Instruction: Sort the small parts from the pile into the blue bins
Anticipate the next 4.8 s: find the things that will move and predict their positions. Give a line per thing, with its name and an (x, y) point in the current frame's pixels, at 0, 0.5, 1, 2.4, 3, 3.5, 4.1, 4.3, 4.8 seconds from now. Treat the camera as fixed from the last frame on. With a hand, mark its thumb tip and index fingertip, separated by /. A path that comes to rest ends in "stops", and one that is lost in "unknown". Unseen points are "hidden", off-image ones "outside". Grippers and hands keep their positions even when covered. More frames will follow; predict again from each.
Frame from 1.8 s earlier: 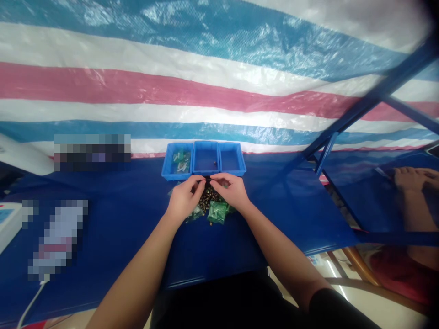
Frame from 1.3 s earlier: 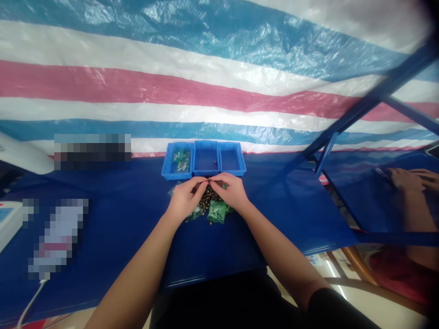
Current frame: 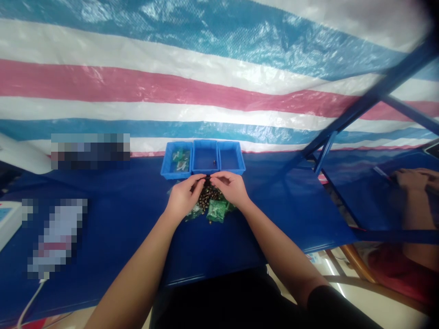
small thin black part: (208, 176) (210, 176) (226, 163) (223, 159) stops
right hand: (212, 180)/(211, 177) (215, 178)/(214, 175) (231, 164)/(231, 161) (215, 178)/(213, 174) (210, 181)/(209, 177) (209, 182)/(206, 177) (211, 182)/(209, 176) stops

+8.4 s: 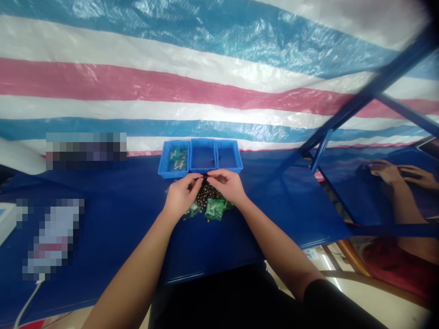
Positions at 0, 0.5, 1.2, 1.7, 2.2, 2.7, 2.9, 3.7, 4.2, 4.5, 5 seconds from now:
small thin black part: (205, 175) (205, 176) (205, 176) (205, 176) (205, 176) (204, 176) (205, 176) (214, 170) (225, 163) (233, 161) (233, 161)
right hand: (209, 180)/(208, 174) (209, 180)/(208, 175) (208, 180)/(207, 176) (209, 179)/(207, 175) (208, 180)/(207, 176) (208, 180)/(207, 175) (209, 180)/(207, 176) (216, 172)/(215, 168) (225, 166)/(225, 161) (220, 172)/(218, 168) (207, 189)/(197, 185)

